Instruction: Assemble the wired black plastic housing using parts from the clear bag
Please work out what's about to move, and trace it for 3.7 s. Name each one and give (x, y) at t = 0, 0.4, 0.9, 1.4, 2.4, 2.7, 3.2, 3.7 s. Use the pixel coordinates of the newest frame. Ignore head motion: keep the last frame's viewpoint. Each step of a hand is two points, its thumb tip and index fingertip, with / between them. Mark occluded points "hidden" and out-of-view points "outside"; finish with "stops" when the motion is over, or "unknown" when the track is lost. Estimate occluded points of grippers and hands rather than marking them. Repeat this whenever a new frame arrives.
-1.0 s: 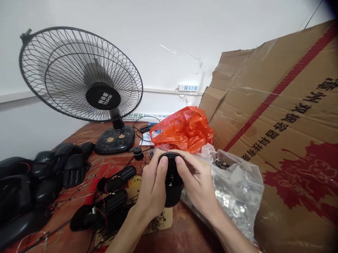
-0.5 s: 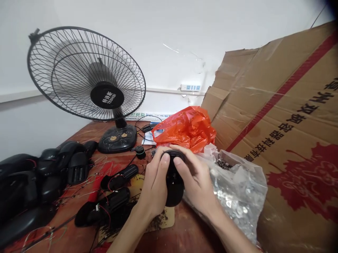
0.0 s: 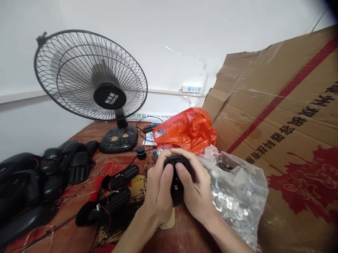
black plastic housing: (177, 181) (179, 181) (178, 179) (175, 180) (168, 177) (171, 177) (175, 180) (176, 180)
left hand: (171, 163)/(182, 155) (176, 164)/(184, 159) (175, 160)/(182, 154) (170, 153)/(179, 152) (165, 176)/(173, 161) (169, 168)/(175, 160) (170, 157)/(179, 155) (173, 158)/(181, 158)
right hand: (179, 164)/(173, 152) (180, 165)/(174, 157) (177, 161)/(172, 156) (179, 156)/(169, 148) (176, 169)/(165, 148) (175, 167)/(167, 148) (176, 160)/(170, 152) (176, 160)/(170, 157)

